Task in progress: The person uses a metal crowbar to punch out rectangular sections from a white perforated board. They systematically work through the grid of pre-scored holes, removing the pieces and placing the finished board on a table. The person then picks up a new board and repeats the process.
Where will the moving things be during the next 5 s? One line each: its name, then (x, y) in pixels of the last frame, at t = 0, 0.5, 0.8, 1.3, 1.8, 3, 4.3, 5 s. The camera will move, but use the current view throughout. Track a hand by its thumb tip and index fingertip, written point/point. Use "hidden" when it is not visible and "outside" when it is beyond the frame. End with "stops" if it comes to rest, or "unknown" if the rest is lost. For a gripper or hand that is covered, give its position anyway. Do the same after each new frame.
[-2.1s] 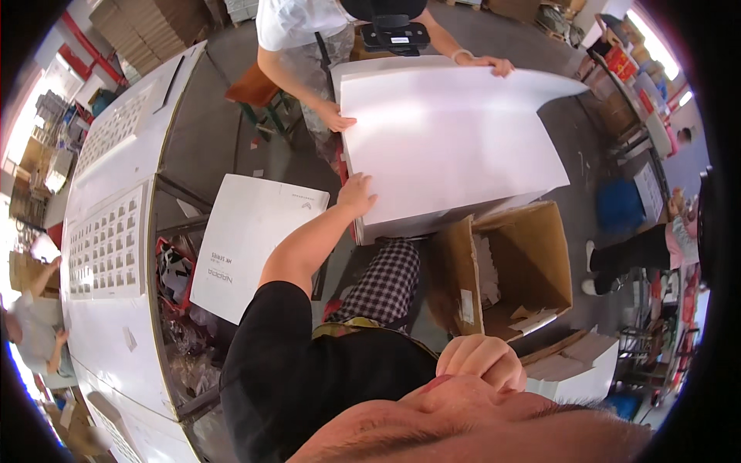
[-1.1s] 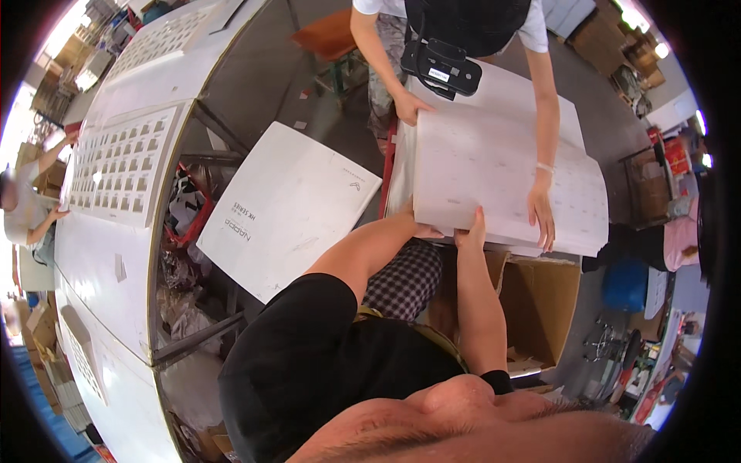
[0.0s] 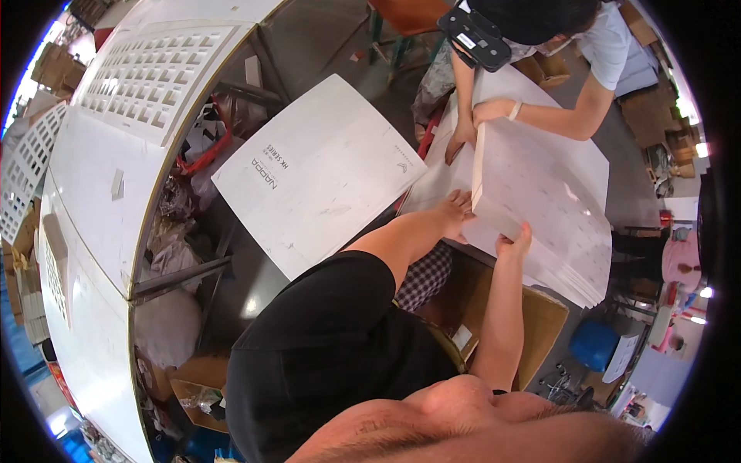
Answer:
stack of white pre-scored boards: (477, 235) (477, 235) (477, 235) (477, 235) (477, 235) (477, 235) (503, 205) (503, 201)
stack of white pre-scored boards: (541, 203) (537, 197) (538, 191) (559, 196) (562, 203) (527, 61) stops
left hand: (462, 243)/(474, 216) (460, 239)/(473, 211) (458, 236)/(472, 208) (451, 232)/(467, 204) (446, 226)/(461, 198) (472, 120)/(465, 109) (458, 117)/(454, 119) (450, 134)/(445, 137)
right hand: (527, 221)/(521, 219) (529, 221)/(524, 218) (534, 216)/(529, 212) (532, 209)/(529, 201) (520, 200)/(516, 194) (459, 224)/(483, 214) unknown

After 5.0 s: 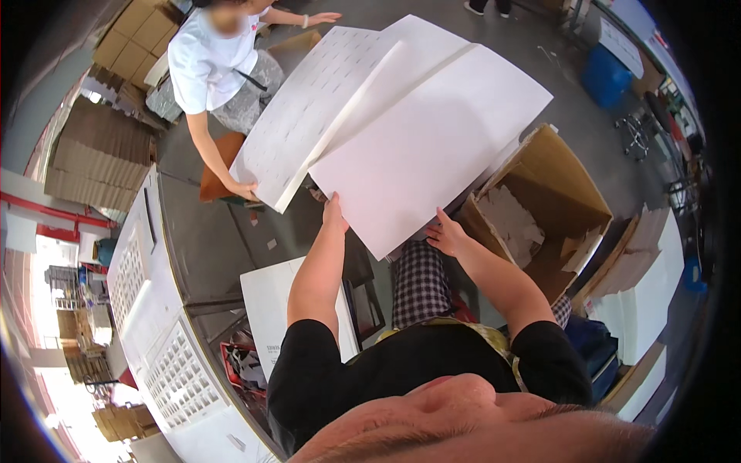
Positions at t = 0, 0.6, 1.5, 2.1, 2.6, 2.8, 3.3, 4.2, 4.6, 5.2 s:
stack of white pre-scored boards: (431, 145) (432, 138) (379, 231) (376, 226) (371, 231) (399, 231) (390, 221) (310, 201) (321, 229) (334, 222)
left hand: (336, 192)/(340, 195) (330, 174)/(331, 175) (281, 297)/(282, 295) (310, 320)/(294, 311) (294, 340)/(291, 323) (337, 359)/(321, 338) (308, 331)/(292, 324) (226, 343)/(223, 329) (217, 357)/(214, 340) (240, 359)/(226, 347)
right hand: (438, 209)/(433, 217) (456, 175)/(439, 178) (455, 186)/(442, 190) (454, 184)/(450, 187) (454, 121)/(454, 126) (457, 97)/(456, 102) (441, 85)/(441, 92) (438, 91)/(425, 67) (405, 120)/(388, 99) (441, 102)/(423, 72)

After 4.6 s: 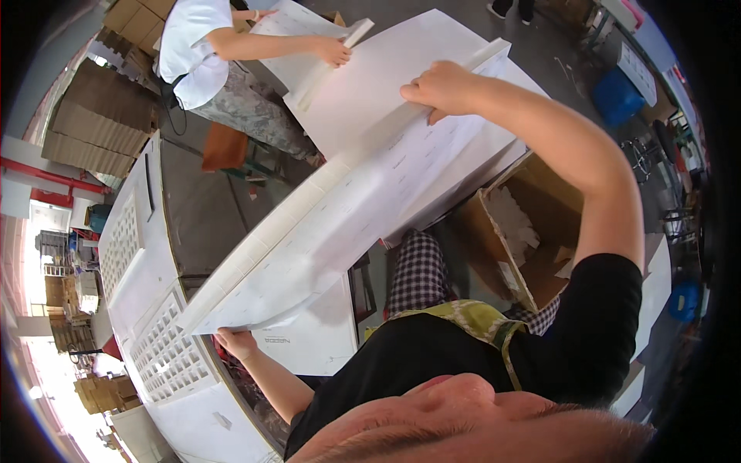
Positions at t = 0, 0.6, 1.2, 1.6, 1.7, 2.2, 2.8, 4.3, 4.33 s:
stack of white pre-scored boards: (347, 208) (358, 202) (396, 187) (542, 249) (574, 297) (545, 346) (485, 343) (530, 313) (536, 310)
left hand: (213, 332)/(210, 315) (238, 335)/(223, 322) (223, 329)/(210, 316) (197, 260)/(197, 240) (208, 230)/(214, 206) (345, 154)/(349, 132) (331, 225)/(330, 190) (427, 160)/(416, 123) (439, 154)/(428, 118)
right hand: (433, 113)/(420, 90) (467, 100)/(455, 69) (544, 65)/(534, 67) unknown

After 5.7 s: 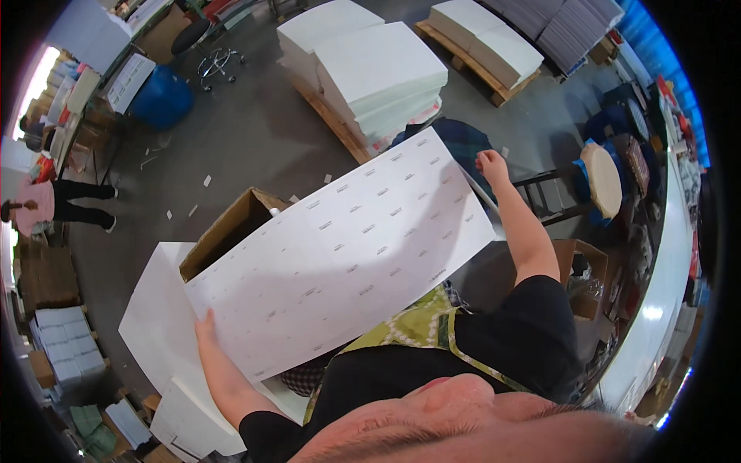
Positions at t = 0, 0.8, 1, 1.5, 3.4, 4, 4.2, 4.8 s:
stack of white pre-scored boards: (342, 255) (339, 257) (338, 261) (330, 262) (305, 280) (296, 289) (292, 292) (301, 287)
metal crowbar-like hammer: (480, 194) (457, 139) (447, 140) (438, 146) (291, 342) (298, 350) (297, 353) (286, 335)
left hand: (211, 310)/(203, 309) (212, 307)/(205, 307) (215, 306)/(208, 307) (205, 303)/(203, 309) (224, 319)/(213, 315) (254, 346)/(261, 347) (251, 349)/(261, 342) (256, 353)/(266, 347)
right hand: (476, 159)/(474, 158) (467, 159)/(470, 160) (453, 158)/(455, 159) (460, 158)/(458, 156) (368, 281)/(374, 272) (366, 269)/(371, 260) stops

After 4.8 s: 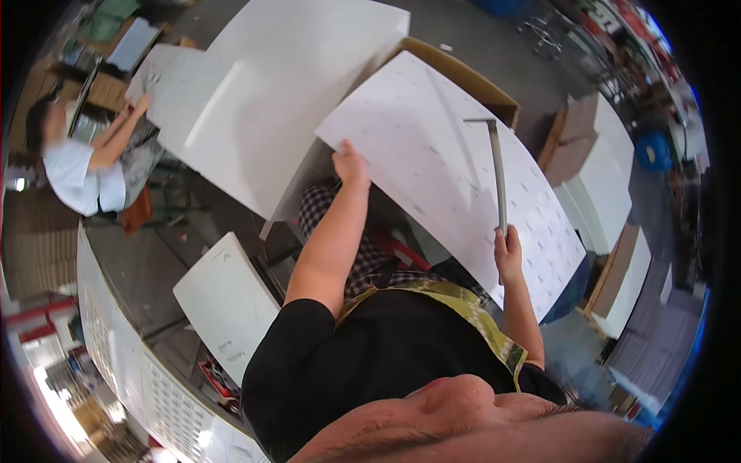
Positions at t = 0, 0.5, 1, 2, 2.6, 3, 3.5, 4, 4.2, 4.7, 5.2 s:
metal crowbar-like hammer: (500, 183) (478, 207) (470, 196) (469, 199) (522, 199) (505, 191) (496, 177) (527, 203) (523, 187) (484, 184) (529, 185)
left hand: (345, 139)/(349, 148) (373, 160)/(369, 162) (382, 163)/(378, 161) (384, 163)/(379, 159) (364, 164)/(349, 168) (445, 161)/(430, 159) stops
right hand: (497, 231)/(497, 234) (483, 256)/(484, 253) (487, 244)/(486, 247) (487, 245)/(488, 247) (508, 249)/(500, 256) (498, 245)/(494, 252) (499, 233)/(499, 239) (507, 236)/(503, 240) (506, 232)/(502, 238) (498, 234)/(498, 240) (503, 230)/(502, 235)

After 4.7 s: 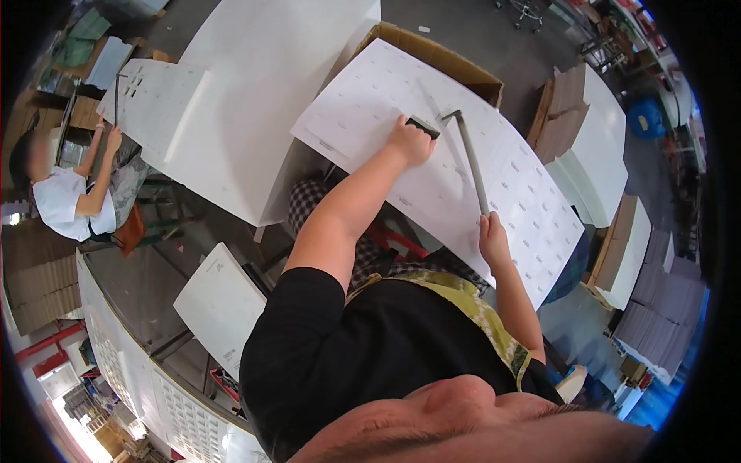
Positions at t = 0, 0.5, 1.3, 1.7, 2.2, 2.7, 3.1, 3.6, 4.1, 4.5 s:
metal crowbar-like hammer: (474, 168) (521, 165) (510, 150) (508, 143) (460, 151) (489, 134) (484, 137) (461, 149) (476, 142) (486, 147)
left hand: (433, 144)/(419, 149) (433, 144)/(419, 150) (434, 143)/(420, 150) (434, 144)/(421, 149) (434, 143)/(421, 149) (433, 143)/(420, 150) (434, 143)/(420, 150) (433, 143)/(420, 149) (427, 135)/(425, 131) (421, 129)/(433, 122)
right hand: (492, 219)/(492, 224) (497, 214)/(497, 219) (501, 211)/(498, 216) (490, 196)/(490, 202) (480, 202)/(483, 205) (482, 194)/(484, 201) (486, 196)/(489, 204) (478, 195)/(483, 202) (487, 192)/(488, 202) (494, 196)/(493, 207)

